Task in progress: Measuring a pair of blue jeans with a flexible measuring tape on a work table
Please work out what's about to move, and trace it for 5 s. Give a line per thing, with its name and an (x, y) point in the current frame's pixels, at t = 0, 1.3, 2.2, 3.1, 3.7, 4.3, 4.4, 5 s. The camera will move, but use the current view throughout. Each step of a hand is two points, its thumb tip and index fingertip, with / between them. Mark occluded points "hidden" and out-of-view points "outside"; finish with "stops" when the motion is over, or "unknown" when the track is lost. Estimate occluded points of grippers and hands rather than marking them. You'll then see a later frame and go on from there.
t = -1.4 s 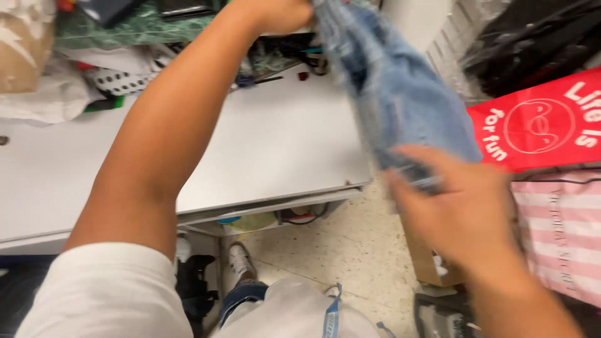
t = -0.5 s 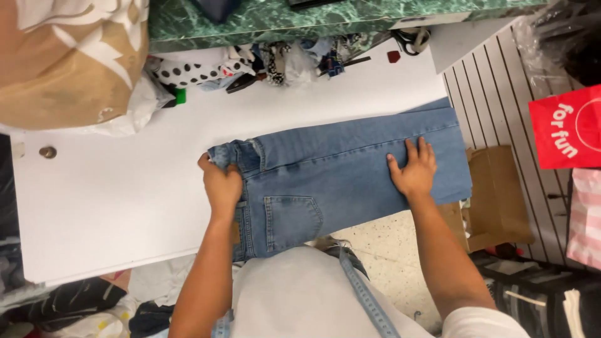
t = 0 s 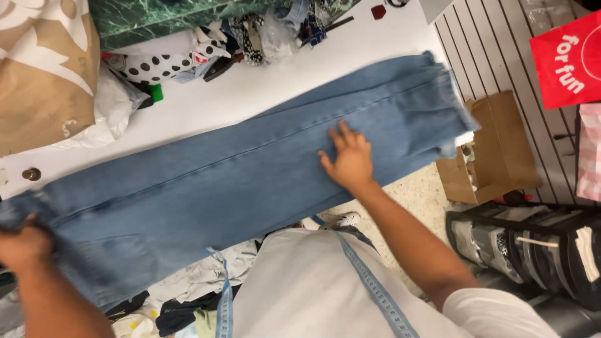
blue jeans: (230, 183) (210, 186) (225, 181) (278, 167) (356, 136) (364, 113) (356, 117) (360, 126)
left hand: (35, 213)/(14, 210) (65, 279)/(19, 286) (230, 178)/(211, 158) (445, 140)/(441, 140) (459, 125)/(456, 135) (458, 124)/(454, 117) (454, 129)/(446, 125) (482, 111)/(476, 113)
right hand: (321, 153)/(332, 129) (413, 145)/(439, 126) (461, 115)/(475, 133) (406, 53)/(400, 48) (419, 46)/(403, 41) (410, 19)/(403, 15) (410, 24)/(404, 19) (421, 38)/(416, 40)

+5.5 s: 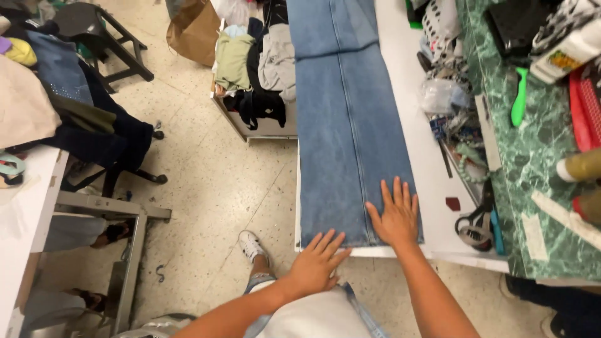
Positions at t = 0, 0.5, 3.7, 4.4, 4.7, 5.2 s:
blue jeans: (343, 80) (346, 76) (373, 94) (349, 60) stops
left hand: (339, 275)/(350, 245) (248, 273)/(251, 264) (323, 200)/(343, 189) (367, 91)/(378, 87) (389, 26)/(401, 22) (385, 32)/(394, 25)
right hand: (369, 201)/(385, 179) (362, 173)/(388, 157) (389, 196)/(386, 210) (398, 217)/(391, 230) (413, 228)/(397, 239) (391, 164)/(404, 161)

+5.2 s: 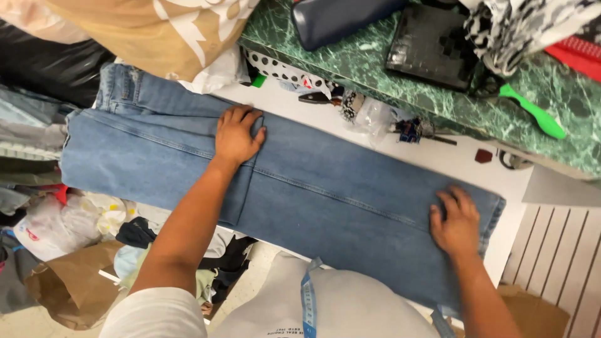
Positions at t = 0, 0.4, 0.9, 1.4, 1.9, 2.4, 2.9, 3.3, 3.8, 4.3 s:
blue jeans: (263, 177) (265, 178) (266, 172) (271, 178) (276, 186) (279, 181) (265, 168) (294, 164) (279, 183) (314, 227)
left hand: (264, 130)/(259, 115) (300, 140)/(301, 127) (347, 186)/(344, 150) (395, 245)/(402, 214) (421, 302)/(425, 269) (216, 227)/(206, 224) (66, 173)/(82, 179) (302, 271)/(307, 270) (440, 298)/(417, 270) (520, 332)/(532, 318)
right hand: (436, 208)/(439, 194) (441, 207)/(466, 190) (435, 204)/(463, 189) (436, 255)/(440, 235) (454, 286)/(472, 261) (500, 276)/(505, 263) (412, 243)/(410, 236) (449, 216)/(453, 220) (448, 235)/(444, 211) (515, 279)/(506, 270)

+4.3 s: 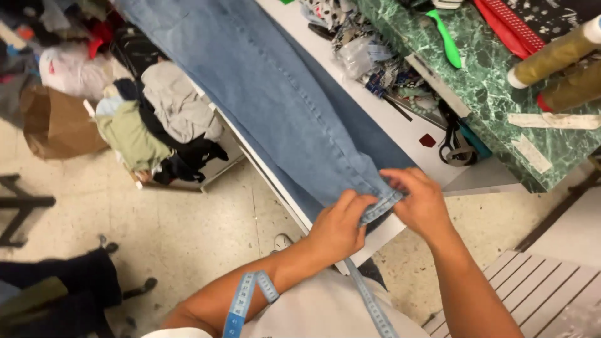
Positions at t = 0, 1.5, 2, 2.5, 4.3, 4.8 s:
blue jeans: (258, 84) (314, 112) (333, 103) (330, 112) (297, 123) (387, 110)
left hand: (363, 219)/(374, 200) (343, 253)/(328, 232) unknown
right hand: (386, 195)/(380, 173) (420, 192)/(410, 173) (426, 198)/(410, 183) (421, 196)/(414, 186) (434, 203)/(427, 193) (444, 220)/(440, 198)

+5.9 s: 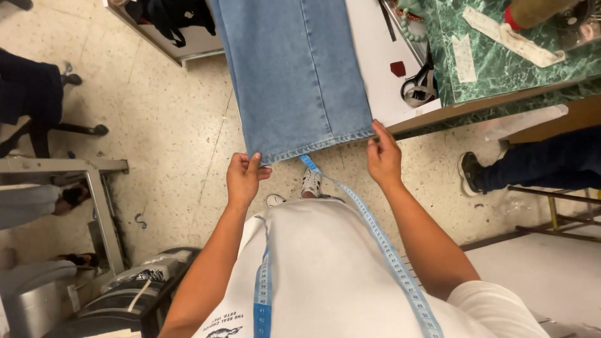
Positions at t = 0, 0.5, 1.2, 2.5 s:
blue jeans: (286, 42) (294, 59) (286, 64) outside
left hand: (255, 155)/(253, 161) (259, 157)/(250, 158) (259, 159)/(251, 163) (252, 70)/(257, 58)
right hand: (372, 142)/(373, 125) (376, 128)/(371, 136) (341, 227)/(350, 208) (252, 147)/(267, 114)

